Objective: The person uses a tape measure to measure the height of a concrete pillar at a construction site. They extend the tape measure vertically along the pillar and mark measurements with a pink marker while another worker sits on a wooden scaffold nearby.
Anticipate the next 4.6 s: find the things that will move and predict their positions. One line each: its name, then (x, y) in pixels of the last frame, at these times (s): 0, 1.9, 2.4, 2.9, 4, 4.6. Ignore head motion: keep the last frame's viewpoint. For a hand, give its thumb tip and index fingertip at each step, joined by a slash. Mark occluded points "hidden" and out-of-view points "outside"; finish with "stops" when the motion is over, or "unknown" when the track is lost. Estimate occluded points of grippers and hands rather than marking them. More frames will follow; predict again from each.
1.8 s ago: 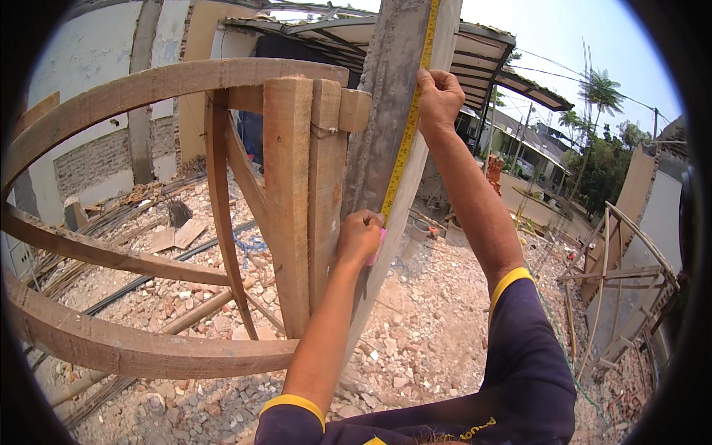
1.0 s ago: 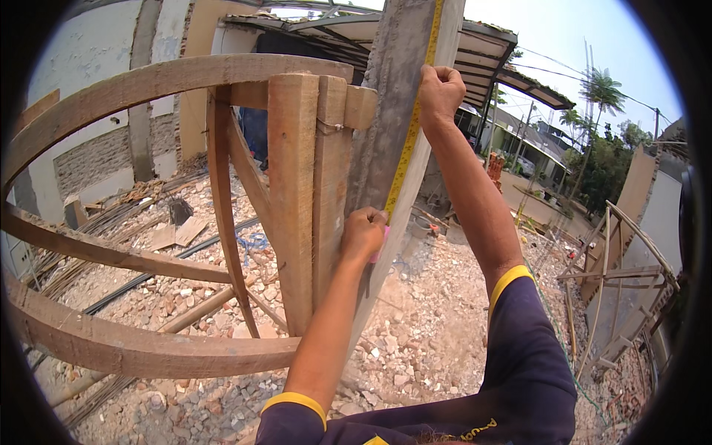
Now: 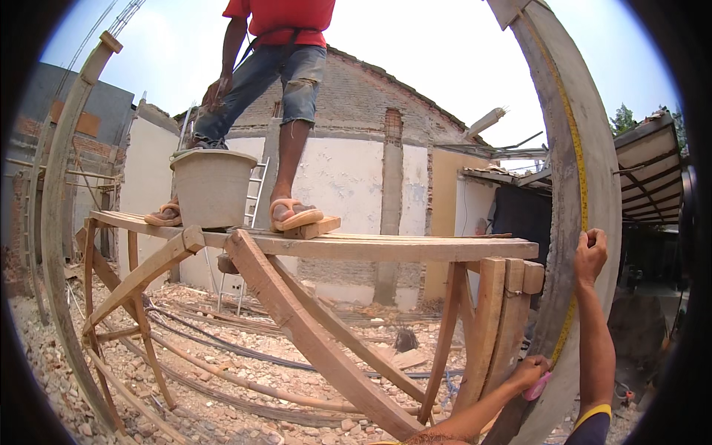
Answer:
yellow tape measure with teal and pink case: (583, 211) (525, 344) (455, 356) (199, 384) (79, 351) (65, 350)
left hand: (551, 362)/(549, 368) (497, 405)/(488, 411) (416, 439)/(416, 439) outside unknown

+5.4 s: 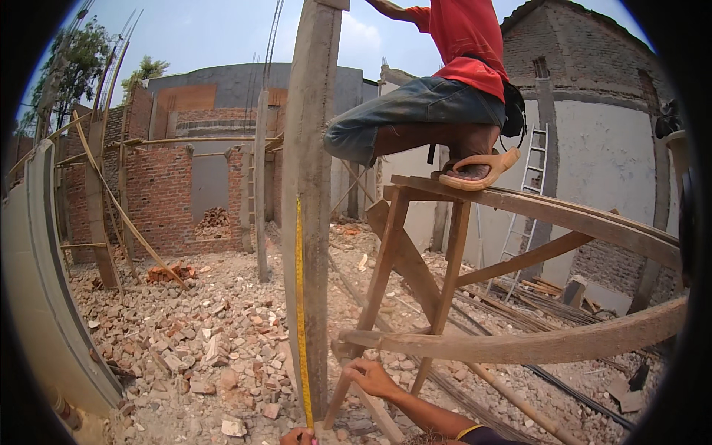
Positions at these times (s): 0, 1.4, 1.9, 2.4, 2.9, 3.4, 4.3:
yellow tape measure with teal and pink case: (300, 317) (299, 225) (307, 193) (316, 137) (324, 190) (334, 196) (331, 199)
left hand: (309, 435)/(311, 436) (273, 396)/(279, 396) (291, 344)/(296, 352) (303, 224)/(310, 233) (320, 220)/(323, 226) (334, 218)/(333, 220) (304, 229)/(304, 222)
right hand: (346, 371)/(346, 371) (318, 128)/(315, 138) (328, 101)/(326, 110) (323, 169)/(323, 179) (327, 234)/(320, 236) (339, 226)/(333, 221) (332, 229)/(326, 229)

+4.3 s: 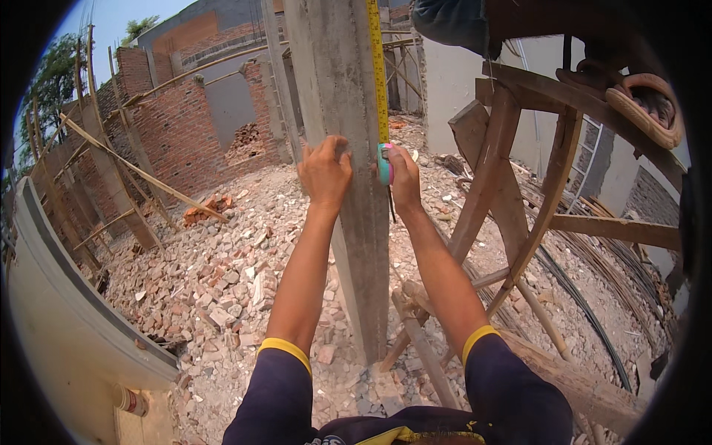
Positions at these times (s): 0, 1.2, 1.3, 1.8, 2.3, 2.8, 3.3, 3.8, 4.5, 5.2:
yellow tape measure with teal and pink case: (382, 100) (367, 105) (367, 106) (368, 97) (367, 99) (369, 101) (372, 100) (358, 50) (339, 39) (285, 192)
left hand: (344, 154)/(342, 145) (362, 40)/(332, 46) (361, 41)/(329, 46) (361, 34)/(338, 37) (360, 39)/(353, 34) (358, 47)/(357, 33) (365, 48)/(360, 33) (359, 53)/(344, 36) (336, 38)/(331, 32) (219, 134)/(217, 129)
right hand: (391, 151)/(380, 149) (379, 149)/(368, 155) (379, 152)/(368, 158) (380, 145)/(370, 150) (378, 147)/(370, 151) (383, 144)/(371, 150) (390, 147)/(378, 152) (383, 157)/(372, 161) (378, 163)/(364, 164) (357, 258)/(343, 243)

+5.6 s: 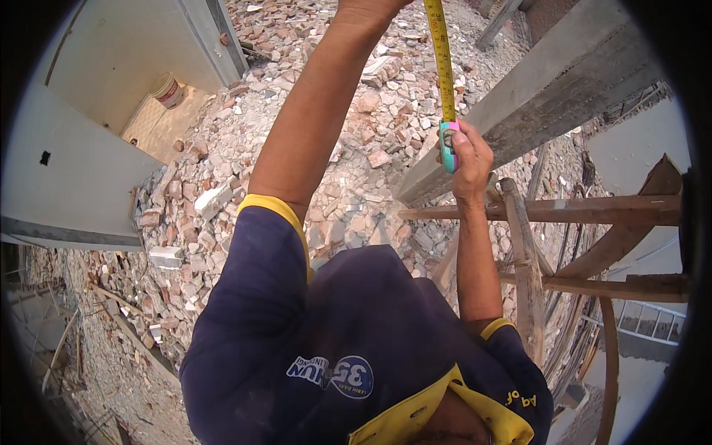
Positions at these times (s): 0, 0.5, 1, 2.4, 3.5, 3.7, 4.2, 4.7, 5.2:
yellow tape measure with teal and pink case: (445, 78) (312, 165) (241, 168) (296, 112) (292, 146) (299, 151) (292, 158) (291, 162) (306, 168)
left hand: outside (266, 124)/(275, 129) (295, 205)/(301, 210) (330, 208)/(331, 209) (297, 185)/(298, 190) (300, 201)/(300, 205) (294, 201)/(293, 206) (295, 200)/(295, 206) (312, 203)/(312, 208)
right hand: (456, 134)/(447, 123) (374, 204)/(368, 207) (313, 224)/(316, 232) (322, 189)/(323, 198) (293, 202)/(296, 211) (290, 202)/(298, 208) (289, 197)/(289, 210) (295, 205)/(293, 209) (308, 201)/(306, 201)

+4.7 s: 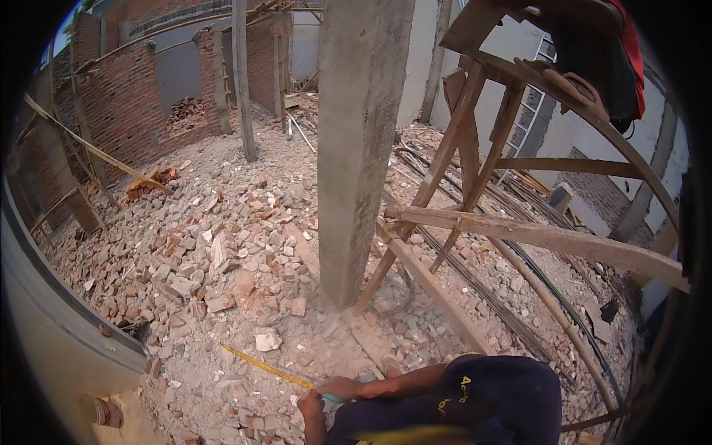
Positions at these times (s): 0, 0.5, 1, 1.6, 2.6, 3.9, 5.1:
yellow tape measure with teal and pink case: (276, 372) (283, 364) (289, 339) (321, 252) (401, 77) (405, 19) (385, 35)
left hand: (314, 386)/(319, 389) (317, 377)/(321, 380) (310, 356)/(314, 357) (317, 235)/(318, 236) (413, 40)/(409, 46) outside (388, 19)/(374, 12)
right hand: (318, 389)/(318, 393) (318, 378)/(315, 380) (331, 359)/(327, 362) (352, 321)/(345, 323) (379, 207)/(370, 211) (401, 94)/(393, 97) (385, 58)/(377, 65)

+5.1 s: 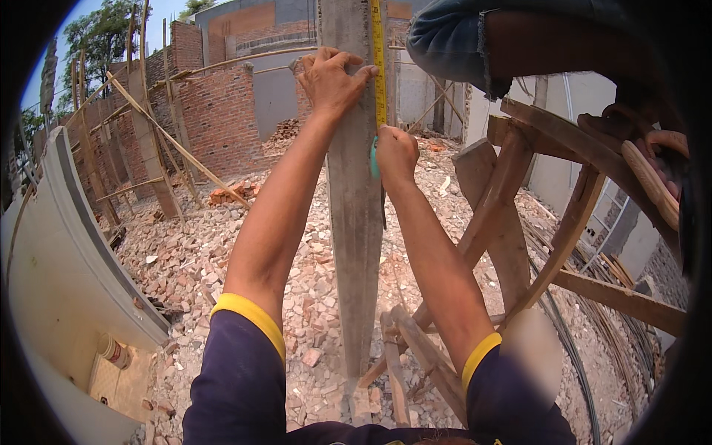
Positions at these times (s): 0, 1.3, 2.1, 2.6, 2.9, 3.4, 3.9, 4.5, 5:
yellow tape measure with teal and pink case: (380, 95) (380, 93) (376, 53) (374, 47) (375, 45) (377, 49) (377, 52) (379, 57) (385, 60)
left hand: (375, 72)/(358, 64) (372, 74)/(380, 62) (382, 89)/(379, 64) (382, 89)/(378, 66) (383, 90)/(379, 68) (382, 95)/(381, 74) (383, 99)/(381, 77) (385, 101)/(383, 79) (392, 104)/(387, 79)
right hand: (384, 128)/(380, 136) (384, 131)/(379, 134) (381, 137)/(374, 141) (382, 139)/(376, 144) (383, 139)/(377, 144) (383, 143)/(377, 148) (383, 147)/(378, 152) (383, 147)/(382, 157) (388, 151)/(385, 157)

